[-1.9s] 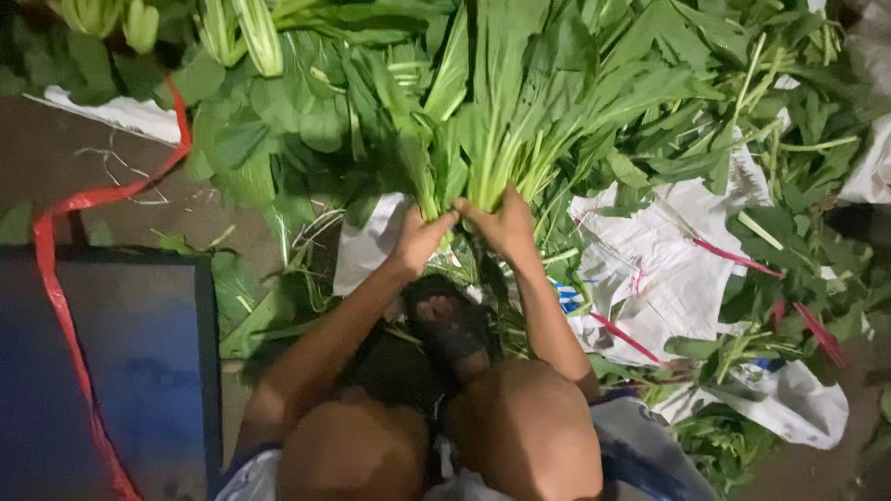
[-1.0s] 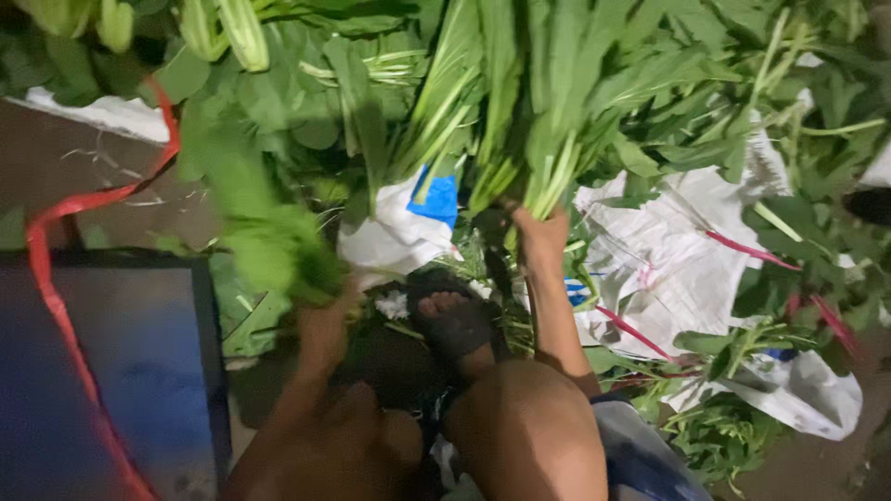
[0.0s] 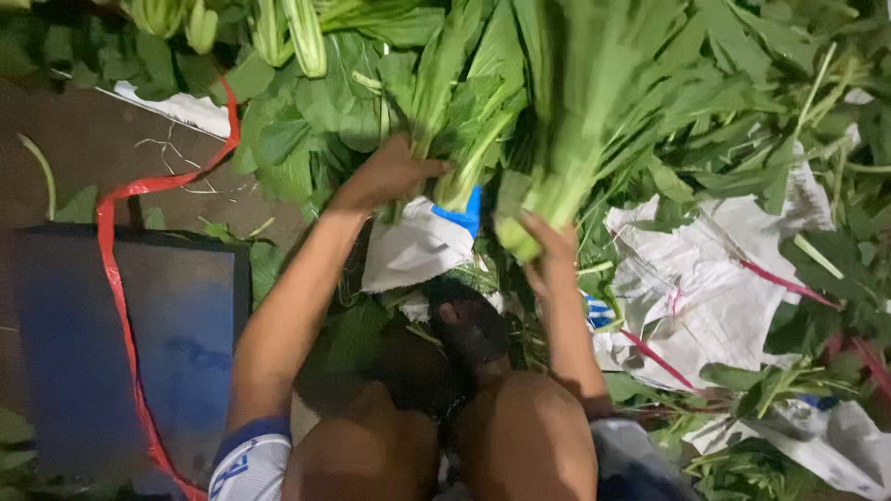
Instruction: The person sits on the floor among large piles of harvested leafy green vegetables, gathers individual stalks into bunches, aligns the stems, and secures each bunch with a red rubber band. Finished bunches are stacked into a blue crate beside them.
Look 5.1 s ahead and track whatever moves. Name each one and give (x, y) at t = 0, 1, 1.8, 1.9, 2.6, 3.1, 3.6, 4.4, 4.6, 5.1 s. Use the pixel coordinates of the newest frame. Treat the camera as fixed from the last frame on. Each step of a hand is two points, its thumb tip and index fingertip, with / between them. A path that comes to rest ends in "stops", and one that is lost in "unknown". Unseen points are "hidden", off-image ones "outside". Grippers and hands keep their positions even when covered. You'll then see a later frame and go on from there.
bunch of leafy greens: (445, 90) (469, 158) (445, 177) (435, 180) (402, 174) (397, 181) (394, 168) (376, 179) (394, 174) (384, 179)
left hand: (445, 170)/(438, 165) (466, 240)/(475, 231) (466, 245)/(498, 248) (439, 245)/(490, 230) (380, 256)/(443, 223) (393, 257)/(437, 237) (388, 264)/(426, 231) (431, 269)/(474, 240) (404, 245)/(454, 231) (358, 277)/(451, 227)
right hand: (523, 219)/(536, 199) (572, 242)/(587, 209) (526, 284)/(506, 251) (519, 279)/(515, 255) (583, 227)/(603, 225) (789, 284)/(782, 267) (678, 277)/(677, 265) (543, 269)/(565, 248) (510, 300)/(517, 257) (554, 222)/(598, 180)

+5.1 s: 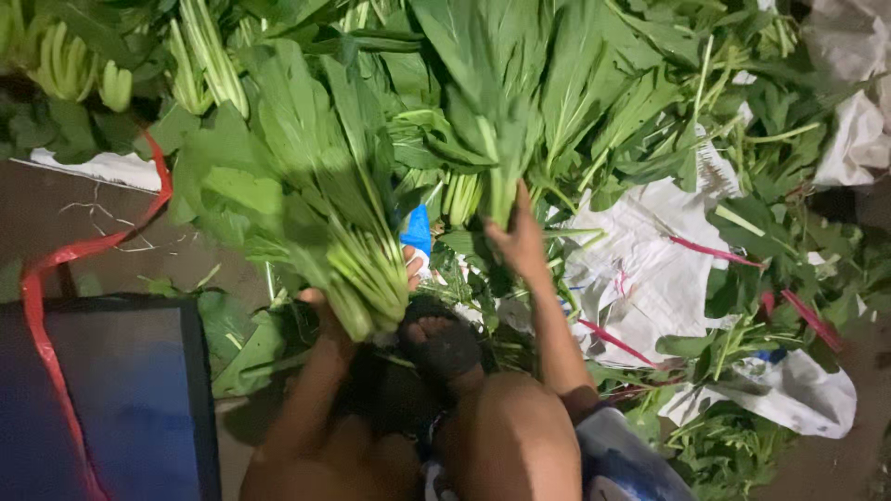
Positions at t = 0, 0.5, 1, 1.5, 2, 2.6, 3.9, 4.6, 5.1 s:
bunch of leafy greens: (313, 202) (312, 201) (311, 195) (349, 161) (379, 164) (356, 163) (173, 249) outside outside
left hand: (299, 300)/(388, 240) (337, 258)/(386, 237) (378, 260)/(421, 247) (386, 246)/(398, 235) (386, 246)/(386, 234) (349, 256)/(358, 245) (277, 290)/(301, 267) outside (53, 458)/(90, 432)
right hand: (486, 222)/(520, 179) (806, 325)/(789, 242) (413, 260)/(432, 213) (399, 273)/(396, 254) (399, 272)/(383, 247) (350, 262)/(337, 245) (321, 297)/(314, 292) (37, 443)/outside (113, 440)/(48, 388)

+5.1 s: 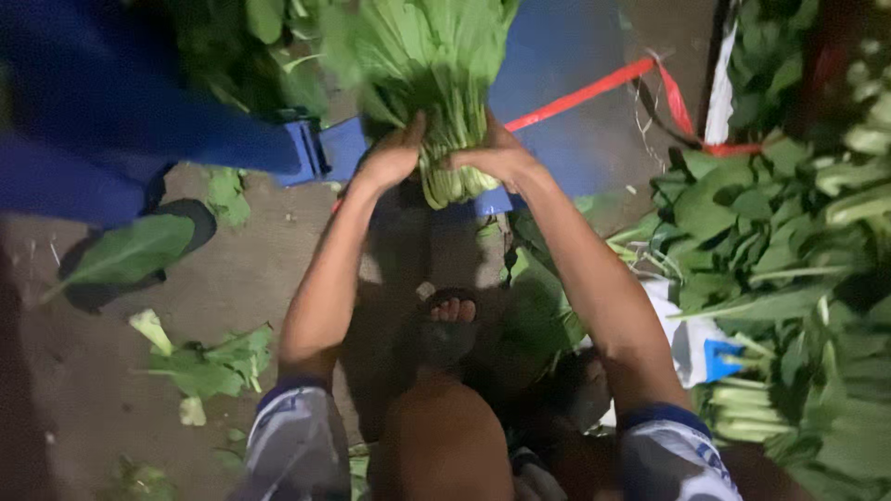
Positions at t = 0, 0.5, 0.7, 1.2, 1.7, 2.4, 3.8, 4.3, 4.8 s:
bunch of leafy greens: (439, 77) (458, 124) (456, 120) (464, 116) (465, 119) (446, 152) (583, 278) stops
bunch of leafy greens: (824, 467) (824, 467) (824, 467) (824, 467) (824, 467) (824, 467) (771, 464) (776, 449) (794, 473)
left hand: (427, 122)/(423, 129) (427, 162)/(408, 200) (413, 161)/(414, 163) (351, 252)/(369, 254) (469, 222)/(487, 202) (441, 187)/(455, 165) (672, 433)/(652, 391) (694, 421)/(670, 367) (662, 417)/(681, 432)
right hand: (446, 169)/(480, 100) (452, 197)/(505, 149) (450, 198)/(508, 144) (427, 228)/(477, 146) (539, 122)/(538, 103) outside/(617, 492) outside (682, 439)/(691, 449) (657, 475)/(655, 466)

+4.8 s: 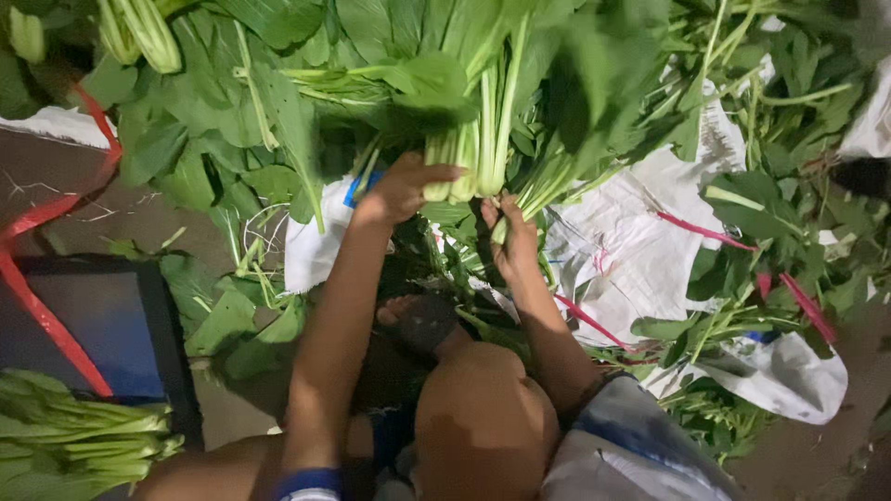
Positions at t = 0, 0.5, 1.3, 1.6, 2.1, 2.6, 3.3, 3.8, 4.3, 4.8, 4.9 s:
bunch of leafy greens: (473, 97) (508, 41) (467, 50) (556, 89) (544, 96) (384, 108) (200, 242) (203, 208) (189, 225) (207, 202) (192, 205)
left hand: (438, 187)/(466, 162) (459, 188)/(471, 183) (455, 204)/(470, 158) (519, 216)/(524, 139) (451, 202)/(466, 194) (451, 275)/(413, 198) (324, 291)/(332, 259) (315, 274)/(329, 223) (326, 292)/(332, 233) (322, 277)/(350, 219) (328, 283)/(343, 224)
right hand: (508, 200)/(503, 196) (504, 217)/(504, 202) (731, 269)/(713, 262) (571, 189)/(551, 186) (554, 219)/(537, 203) (449, 255)/(415, 224) (581, 77)/(595, 27) (441, 170)/(453, 130) (454, 171)/(502, 127) (541, 162)/(551, 129) (553, 160)/(588, 116)

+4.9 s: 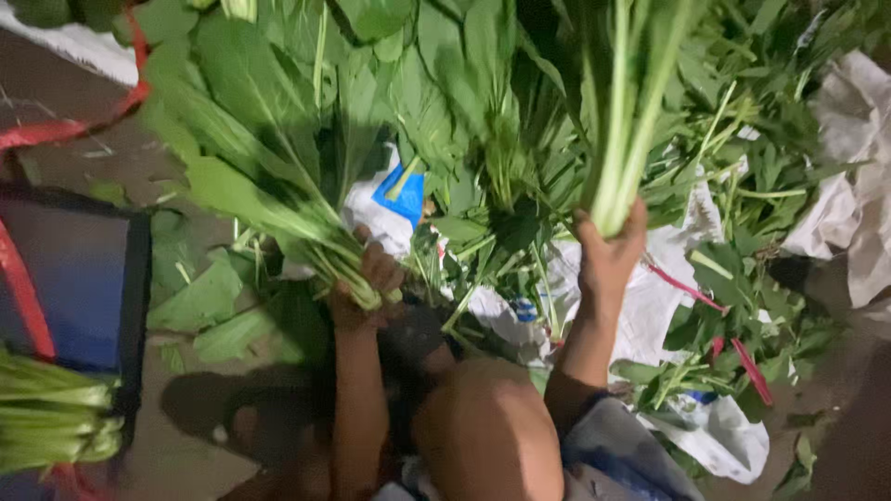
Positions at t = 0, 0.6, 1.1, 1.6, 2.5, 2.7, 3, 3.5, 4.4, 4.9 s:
bunch of leafy greens: (271, 181) (327, 156) (342, 162) (308, 164) (248, 172) (262, 177) (258, 183) (363, 180) (351, 154) (369, 157)
left hand: (343, 286)/(367, 231) (385, 260)/(411, 227) (416, 272)/(440, 230) (383, 269)/(405, 247) (328, 285)/(355, 250) (321, 280)/(353, 244) (316, 280)/(353, 244) (377, 264)/(414, 222) (388, 233)/(408, 204) (407, 250)/(410, 239)
right hand: (581, 214)/(616, 184) (428, 278)/(438, 222) (461, 309)/(478, 275) (490, 225)/(502, 192) (538, 204)/(568, 190) (614, 209)/(623, 205) (676, 204)/(631, 194) (433, 251)/(447, 212) (458, 200)/(458, 195) (422, 242)/(427, 207)

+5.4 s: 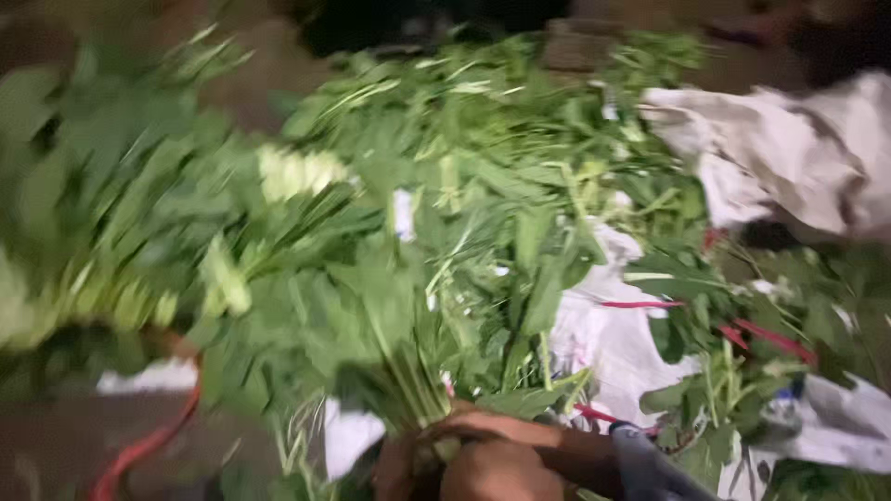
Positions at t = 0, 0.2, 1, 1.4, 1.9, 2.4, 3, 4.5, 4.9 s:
bunch of leafy greens: (383, 348) (330, 349) outside (215, 354) outside outside outside outside outside
small cluster of green stalks: (223, 276) (223, 276) (223, 276) (223, 276) (223, 276) (223, 276) (223, 276) (223, 276) (196, 256)
left hand: (430, 409)/(431, 398) (425, 415)/(425, 405) (374, 436)/(372, 429) (335, 403)/(330, 398) (172, 478)/(173, 477) outside outside outside (110, 373)/(130, 368)
right hand: (414, 446)/(398, 433) (386, 452)/(369, 442) (308, 495)/outside (341, 414)/(339, 418) (212, 463)/(179, 448) outside outside (203, 288)/(221, 274) (185, 274)/(194, 278)

